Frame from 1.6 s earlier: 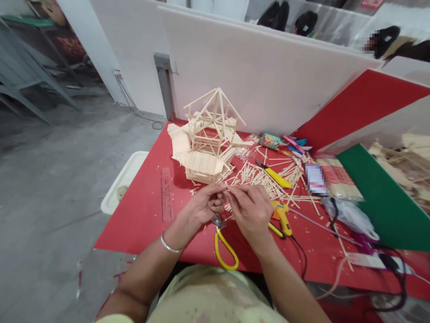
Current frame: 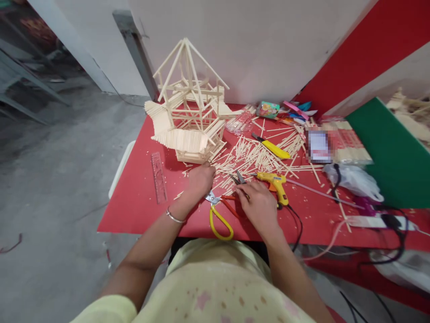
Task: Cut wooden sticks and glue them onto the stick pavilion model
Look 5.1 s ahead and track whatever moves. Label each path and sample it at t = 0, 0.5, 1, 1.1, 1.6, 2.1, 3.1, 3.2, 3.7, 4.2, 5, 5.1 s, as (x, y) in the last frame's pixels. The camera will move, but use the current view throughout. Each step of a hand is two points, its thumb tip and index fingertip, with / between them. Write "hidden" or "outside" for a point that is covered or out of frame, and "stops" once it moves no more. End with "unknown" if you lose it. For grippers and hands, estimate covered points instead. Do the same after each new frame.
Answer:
left hand: (213, 172)/(212, 176) (214, 173)/(214, 176) (210, 170)/(211, 173) (211, 170)/(212, 172) (209, 171)/(209, 175) (204, 169)/(204, 175) (202, 168)/(203, 171) (204, 170)/(204, 172) (225, 179)/(230, 174) (221, 176)/(227, 170) (226, 180)/(230, 171) (226, 180)/(230, 170)
right hand: (239, 190)/(237, 189) (231, 206)/(227, 202) (237, 192)/(236, 192) (241, 182)/(240, 181) (224, 163)/(226, 164) (223, 163)/(223, 163) (234, 160)/(236, 161) (242, 157)/(244, 159) (257, 154)/(255, 155) (256, 146)/(253, 146) (253, 142)/(250, 143) (254, 142)/(250, 142)

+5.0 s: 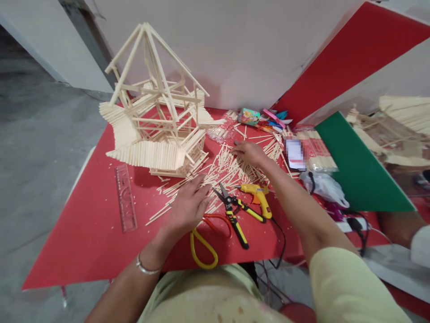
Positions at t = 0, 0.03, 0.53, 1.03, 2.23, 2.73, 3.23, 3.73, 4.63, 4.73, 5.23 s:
scissors with yellow and red handles: (200, 226) (200, 226) (200, 226) (200, 226) (200, 226) (200, 226) (200, 226) (196, 234) (207, 231) stops
short wooden stick piece: hidden hidden hidden hidden (207, 196) (198, 198) (214, 227) (189, 217) (189, 225) stops
left hand: (208, 199)/(213, 187) (208, 198)/(212, 187) (210, 201)/(215, 189) (209, 199)/(214, 188) (209, 200)/(210, 206) (192, 194)/(201, 194) (215, 230)/(218, 234) (189, 219)/(190, 216) (184, 222)/(184, 219) (186, 222)/(186, 219) (191, 220)/(186, 221)
right hand: (236, 152)/(232, 152) (237, 152)/(233, 151) (249, 165)/(245, 165) (243, 160)/(239, 159) (218, 195)/(210, 199) (220, 202)/(213, 193) (219, 227)/(211, 227) (207, 254)/(202, 228) (203, 250)/(207, 220) (203, 248)/(207, 220) (203, 246)/(207, 220)

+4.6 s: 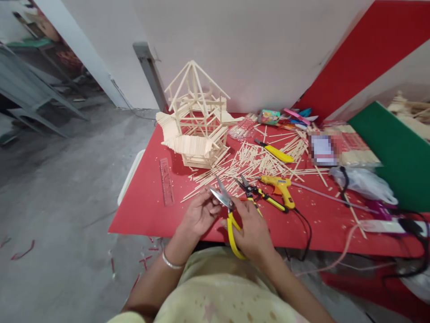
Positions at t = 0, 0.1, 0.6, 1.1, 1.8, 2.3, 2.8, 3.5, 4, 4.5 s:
left hand: (213, 191)/(212, 191) (214, 192)/(214, 191) (217, 192)/(214, 194) (217, 192)/(214, 197) (214, 188)/(213, 190) (222, 193)/(221, 193) (220, 195)/(221, 198) (218, 195)/(219, 198) (217, 195)/(217, 193) (216, 193)/(216, 194)
right hand: (227, 219)/(230, 197) (227, 218)/(230, 196) (227, 217)/(230, 198) (228, 217)/(230, 199) (234, 216)/(238, 197) (230, 216)/(234, 197) (227, 215)/(232, 198) (227, 215)/(231, 200) (224, 216)/(226, 205) (223, 215)/(227, 200)

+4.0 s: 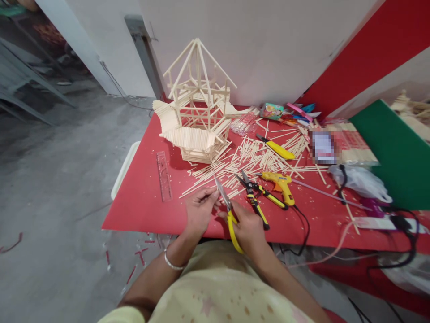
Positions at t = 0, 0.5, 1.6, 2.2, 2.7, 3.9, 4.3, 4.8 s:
scissors with yellow and red handles: (230, 210) (229, 208) (219, 201) (219, 201) (219, 201) (222, 203) (227, 203) (231, 211)
short wooden stick piece: (218, 191) (216, 191) (217, 165) (213, 146) (213, 145) (209, 178) (204, 183) (213, 190)
left hand: (219, 192)/(218, 190) (218, 191)/(217, 192) (218, 160)/(214, 167) (208, 142)/(212, 150) (212, 140)/(211, 146) (210, 179)/(209, 180) (203, 186)/(204, 185) (214, 191)/(213, 192)
right hand: (225, 214)/(227, 203) (224, 212)/(228, 197) (224, 175)/(221, 168) (218, 155)/(215, 148) (217, 153)/(214, 146) (231, 217)/(228, 195) (235, 214)/(237, 194) (225, 215)/(228, 198)

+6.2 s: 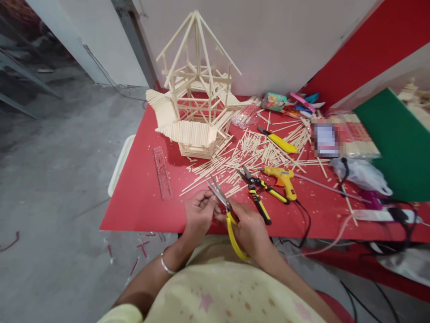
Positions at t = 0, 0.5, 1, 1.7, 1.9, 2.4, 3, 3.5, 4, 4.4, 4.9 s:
short wooden stick piece: (215, 194) (214, 186) (216, 167) (218, 138) (217, 137) (217, 138) (216, 137) (216, 137) (216, 137) (216, 137) (220, 141)
right hand: (225, 214)/(225, 201) (232, 214)/(237, 198) (234, 183)/(229, 173) (224, 151)/(219, 141) (222, 147)/(218, 139) (222, 147)/(218, 139) (221, 145)/(219, 136) (221, 144)/(219, 136) (221, 144)/(218, 135) (221, 144)/(219, 133) (238, 165)/(239, 152)

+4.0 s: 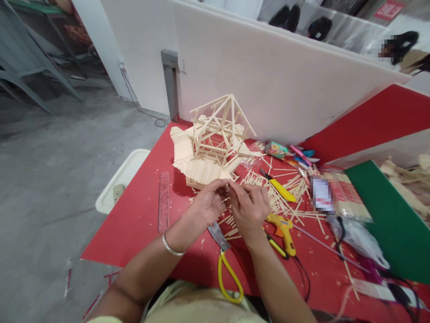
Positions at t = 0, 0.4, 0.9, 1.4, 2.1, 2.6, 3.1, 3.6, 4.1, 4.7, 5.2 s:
yellow hot glue gun: (282, 225) (282, 225) (282, 225) (282, 226) (306, 184) (263, 165) (263, 164) (262, 166) (261, 168) (260, 169) (259, 171)
short wooden stick piece: (228, 183) (228, 183) (232, 189) (237, 203) (231, 191) (228, 186) (228, 185) (227, 185) (227, 187) stops
left hand: (229, 182)/(227, 182) (229, 182)/(228, 182) (231, 187)/(228, 188) (237, 209)/(234, 207) (231, 192)/(230, 194) (229, 190)/(227, 192) (228, 189)/(227, 189) (229, 189)/(227, 190) (229, 192)/(226, 194) stops
right hand: (231, 190)/(231, 182) (232, 190)/(232, 181) (243, 213)/(247, 201) (285, 241)/(289, 234) (281, 201)/(308, 187) (266, 178)/(279, 163) (269, 177)/(278, 163) (270, 178)/(277, 164) (267, 181)/(277, 168) (266, 183)/(275, 170) (267, 184)/(273, 170)

